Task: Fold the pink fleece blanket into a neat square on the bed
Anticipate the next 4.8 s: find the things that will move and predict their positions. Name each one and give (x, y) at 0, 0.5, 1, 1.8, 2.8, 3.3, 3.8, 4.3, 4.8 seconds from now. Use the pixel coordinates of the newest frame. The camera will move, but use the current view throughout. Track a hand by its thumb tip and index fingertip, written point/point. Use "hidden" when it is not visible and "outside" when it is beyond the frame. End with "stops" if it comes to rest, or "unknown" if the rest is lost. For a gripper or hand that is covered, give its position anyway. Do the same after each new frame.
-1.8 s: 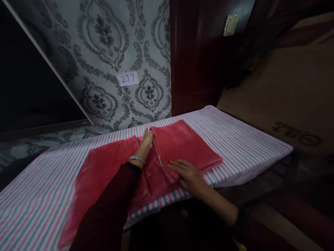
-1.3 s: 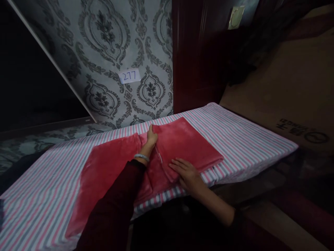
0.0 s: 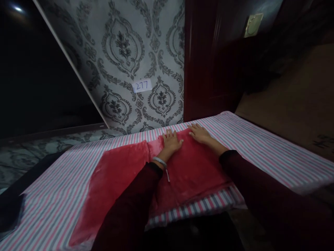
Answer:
left hand: (182, 141)/(174, 132) (177, 144)/(168, 138) (185, 148)/(179, 139) (190, 176)/(187, 163) (178, 190)/(186, 187) (192, 187)/(191, 172) (193, 197)/(189, 180) (174, 148)/(169, 140) (173, 146)/(168, 139)
right hand: (189, 134)/(187, 127) (185, 141)/(183, 135) (191, 140)/(187, 135) (194, 151)/(190, 143) (217, 184)/(211, 168) (206, 173)/(199, 161) (192, 176)/(186, 167) (173, 189)/(166, 175) (172, 191)/(165, 176)

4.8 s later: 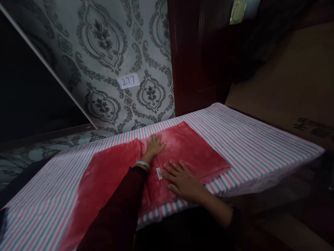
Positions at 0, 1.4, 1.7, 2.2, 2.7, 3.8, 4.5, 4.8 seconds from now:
left hand: (166, 143)/(160, 136) (139, 204)/(139, 188) (150, 206)/(147, 190) (144, 205)/(145, 191) (145, 207)/(148, 193) (151, 209)/(154, 194) (147, 209)/(152, 191) (144, 209)/(151, 190)
right hand: (166, 187)/(159, 173) (186, 162)/(183, 151) (186, 162)/(182, 152) (185, 162)/(181, 151) (184, 162)/(180, 151) (131, 160)/(131, 150) (130, 174)/(129, 160) (139, 162)/(138, 152)

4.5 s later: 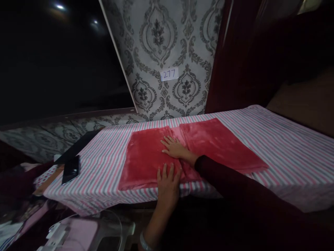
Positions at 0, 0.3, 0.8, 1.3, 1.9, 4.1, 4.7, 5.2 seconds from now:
left hand: (175, 180)/(181, 167) (173, 179)/(180, 167) (197, 172)/(200, 158) (195, 165)/(193, 155) (191, 160)/(192, 150) unknown
right hand: (161, 151)/(160, 141) (171, 143)/(169, 135) (248, 145)/(249, 140) (245, 145)/(244, 145) (206, 168)/(201, 165) (206, 172)/(203, 173) (204, 152)/(198, 146) (189, 162)/(184, 151)

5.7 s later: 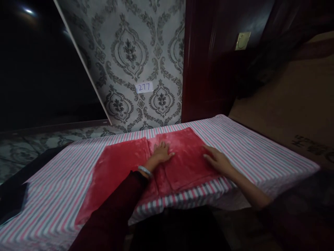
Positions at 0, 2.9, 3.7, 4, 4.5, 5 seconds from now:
pink fleece blanket: (158, 165) (167, 174) (165, 171) (153, 154) (149, 163) (150, 164)
left hand: (174, 154)/(170, 145) (135, 202)/(132, 186) (128, 165)/(130, 155) (114, 166)/(113, 159) (111, 189)/(111, 181) (112, 186)/(114, 185)
right hand: (202, 156)/(198, 148) (183, 140)/(184, 137) (189, 146)/(191, 141) (179, 128)/(180, 123) (189, 164)/(188, 157) (184, 172)/(188, 175)

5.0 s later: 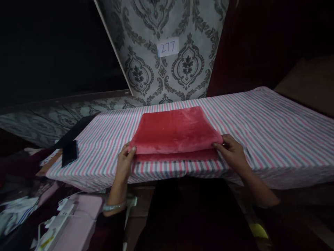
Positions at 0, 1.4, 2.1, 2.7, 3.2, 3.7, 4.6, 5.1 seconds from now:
pink fleece blanket: (175, 132) (172, 135) (172, 135) (172, 135) (172, 135) (174, 133) (193, 129) (193, 129)
left hand: (139, 147)/(139, 147) (161, 137)/(155, 127) (166, 120)/(162, 114) (165, 122)/(161, 116) (147, 128)/(142, 121) (146, 129)/(143, 127) (119, 150)/(110, 146) (115, 152)/(107, 147)
right hand: (210, 142)/(212, 146) (180, 132)/(184, 121) (173, 120)/(173, 113) (173, 121)/(173, 115) (195, 123)/(198, 113) unknown

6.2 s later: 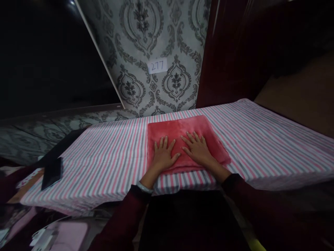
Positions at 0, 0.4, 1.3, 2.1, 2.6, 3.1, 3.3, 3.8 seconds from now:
left hand: (179, 152)/(174, 140) (192, 169)/(190, 152) (194, 173)/(192, 157) (164, 163)/(162, 152) (169, 126)/(164, 121) (169, 129)/(164, 124) (168, 129)/(164, 124) (156, 135)/(151, 128)
right hand: (182, 146)/(181, 137) (180, 139)/(175, 132) (171, 136)/(168, 128) (169, 152)/(165, 143) (186, 130)/(187, 122) (183, 131)/(186, 123) (183, 130)/(185, 123) (201, 130)/(205, 121)

